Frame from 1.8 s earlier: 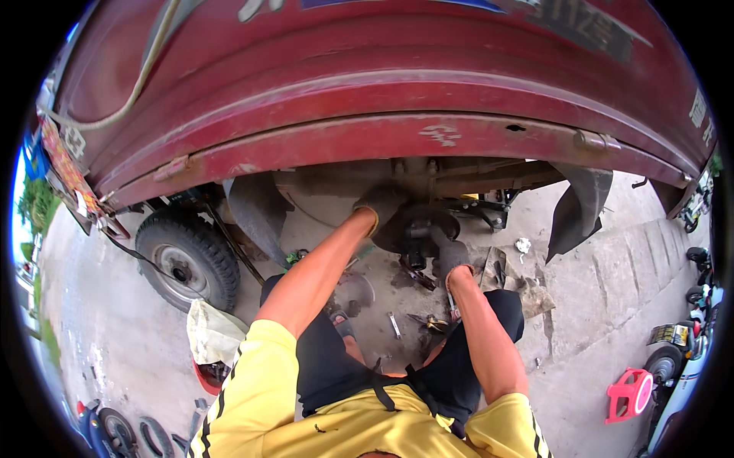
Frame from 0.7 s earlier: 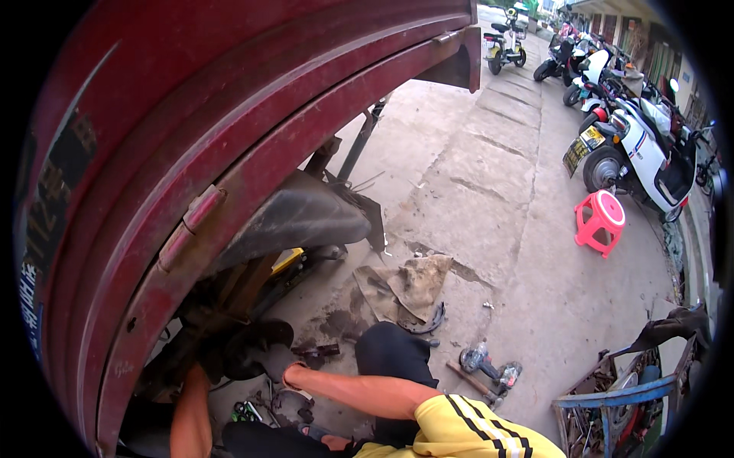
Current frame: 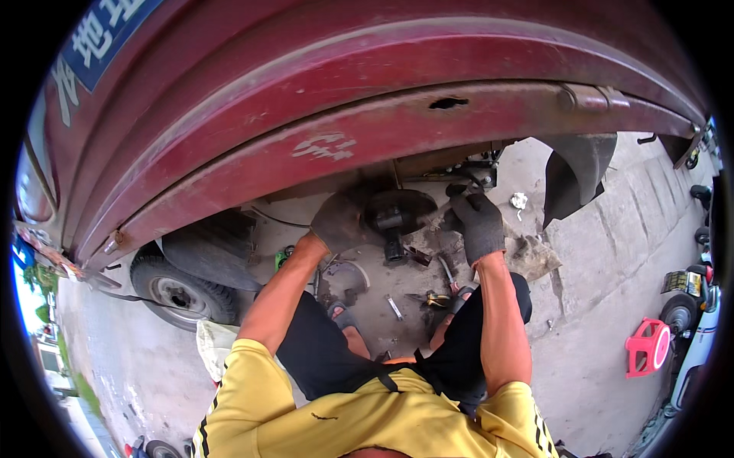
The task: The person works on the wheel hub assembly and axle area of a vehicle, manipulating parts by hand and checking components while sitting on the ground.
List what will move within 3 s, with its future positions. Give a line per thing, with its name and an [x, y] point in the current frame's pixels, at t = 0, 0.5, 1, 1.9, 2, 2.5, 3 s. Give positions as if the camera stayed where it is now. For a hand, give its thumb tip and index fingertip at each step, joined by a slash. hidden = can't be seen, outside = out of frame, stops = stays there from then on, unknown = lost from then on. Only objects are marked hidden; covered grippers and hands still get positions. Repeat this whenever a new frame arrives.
left hand: [383, 237]/[391, 190] [387, 234]/[395, 192] [386, 220]/[384, 179] [399, 228]/[404, 199] [398, 227]/[403, 198] [380, 232]/[393, 213] [385, 232]/[393, 219]
right hand: [453, 204]/[451, 192] [445, 202]/[446, 188] [440, 195]/[436, 185] [430, 172]/[429, 170] [434, 176]/[435, 167] [457, 179]/[454, 181] [454, 187]/[450, 186]

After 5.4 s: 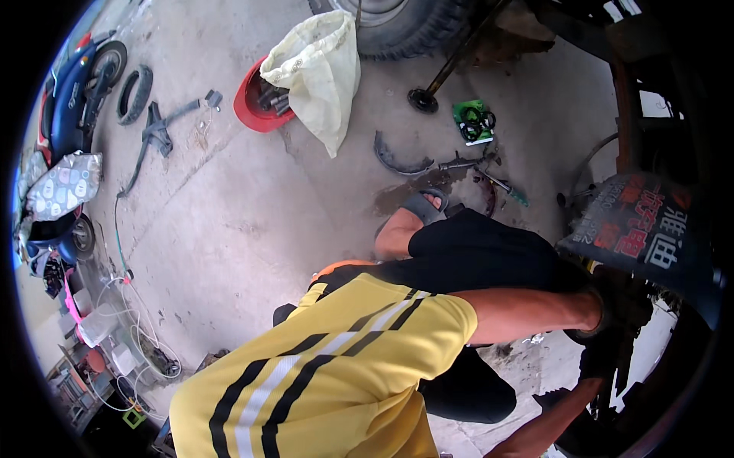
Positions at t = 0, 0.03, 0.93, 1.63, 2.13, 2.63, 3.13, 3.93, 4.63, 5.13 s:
left hand: [582, 351]/[592, 337] [582, 351]/[592, 338] [594, 350]/[603, 328] [581, 330]/[598, 317] [573, 331]/[588, 310] [572, 333]/[591, 306] [569, 334]/[590, 305] [572, 329]/[598, 306] [570, 321]/[590, 305] [572, 331]/[605, 308]
right hand: [593, 351]/[602, 336] [593, 352]/[602, 337] [604, 334]/[612, 332] [621, 303]/[627, 300] [585, 331]/[591, 328] [592, 331]/[590, 329] [581, 326]/[580, 325] [610, 327]/[611, 323] [615, 298]/[619, 293] [606, 330]/[615, 327]

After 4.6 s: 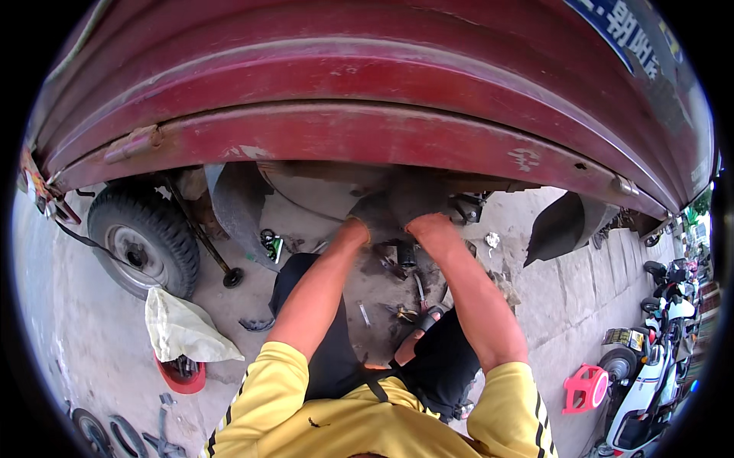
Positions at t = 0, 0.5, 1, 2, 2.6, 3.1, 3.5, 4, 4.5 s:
left hand: [410, 234]/[408, 206] [411, 237]/[402, 195] [412, 236]/[412, 197] [409, 239]/[417, 197] [408, 240]/[408, 204] [410, 239]/[415, 202] [414, 235]/[418, 196] [408, 254]/[402, 241] [412, 218]/[417, 226]
right hand: [395, 182]/[399, 173] [440, 188]/[444, 174] [449, 195]/[449, 198] [457, 193]/[454, 201] [446, 194]/[444, 202] [449, 198]/[446, 200] [421, 195]/[424, 180] [454, 205]/[453, 192] [461, 201]/[452, 203]

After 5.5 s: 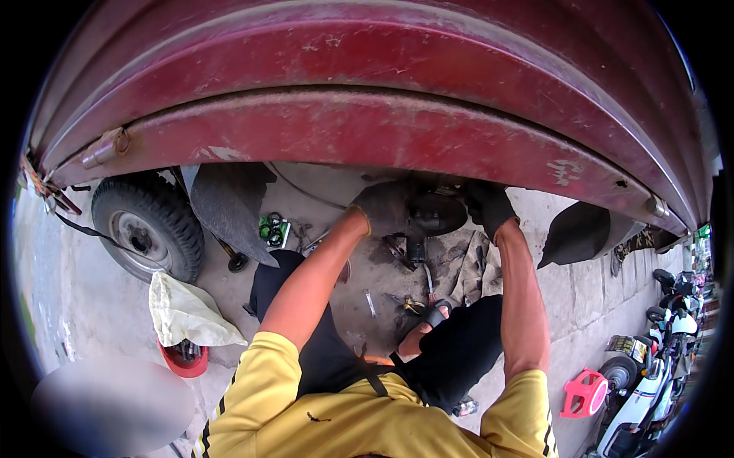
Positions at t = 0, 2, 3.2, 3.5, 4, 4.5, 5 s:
left hand: [424, 231]/[430, 194] [427, 222]/[416, 200] [421, 225]/[416, 220] [431, 223]/[440, 222] [419, 223]/[429, 227] [424, 247]/[416, 235] [417, 229]/[428, 225]
right hand: [471, 183]/[467, 190] [411, 172]/[422, 156] [469, 198]/[464, 180] [473, 197]/[469, 188] [469, 203]/[467, 189] [423, 181]/[424, 170] [479, 195]/[478, 182]

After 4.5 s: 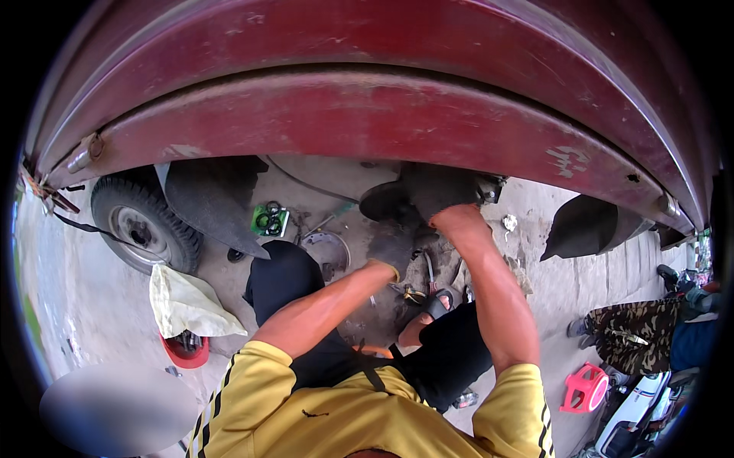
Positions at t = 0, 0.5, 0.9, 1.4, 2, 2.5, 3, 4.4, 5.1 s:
metal wrench: hidden hidden [451, 179] [448, 177] [442, 174] [442, 188] [442, 208] [299, 174] [295, 171]
left hand: [418, 233]/[410, 220] [408, 215]/[421, 211] [417, 214]/[420, 212] [423, 213]/[422, 212] [410, 206]/[420, 205] [423, 216]/[428, 205] [410, 232]/[408, 195] [350, 176]/[381, 157] [392, 175]/[405, 160]
right hand: [411, 164]/[412, 153] [474, 178]/[473, 164] [469, 183]/[466, 175] [469, 189]/[466, 183] [463, 167]/[459, 173] [434, 171]/[437, 156] [481, 206]/[471, 202] [411, 197]/[387, 205] [407, 193]/[394, 194]

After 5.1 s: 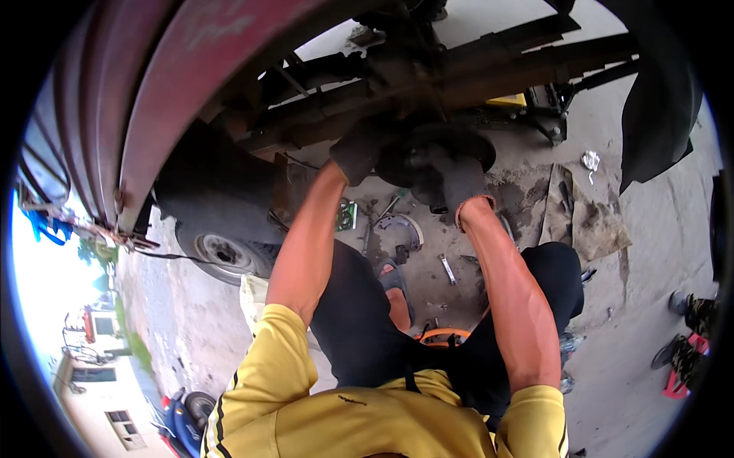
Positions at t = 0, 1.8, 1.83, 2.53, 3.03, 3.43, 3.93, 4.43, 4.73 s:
left hand: [400, 136]/[413, 117] [414, 170]/[412, 150] [407, 169]/[407, 148] [407, 122]/[417, 104] [432, 120]/[437, 106] [435, 122]/[441, 108] [440, 122]/[437, 112] [429, 120]/[428, 110] [435, 117]/[428, 113]
right hand: [431, 151]/[425, 157] [435, 165]/[445, 155] [436, 161]/[443, 156] [439, 154]/[434, 160] [438, 154]/[434, 159] [435, 156]/[433, 159] [435, 152]/[435, 162] [437, 156]/[436, 154] [446, 151]/[438, 157]

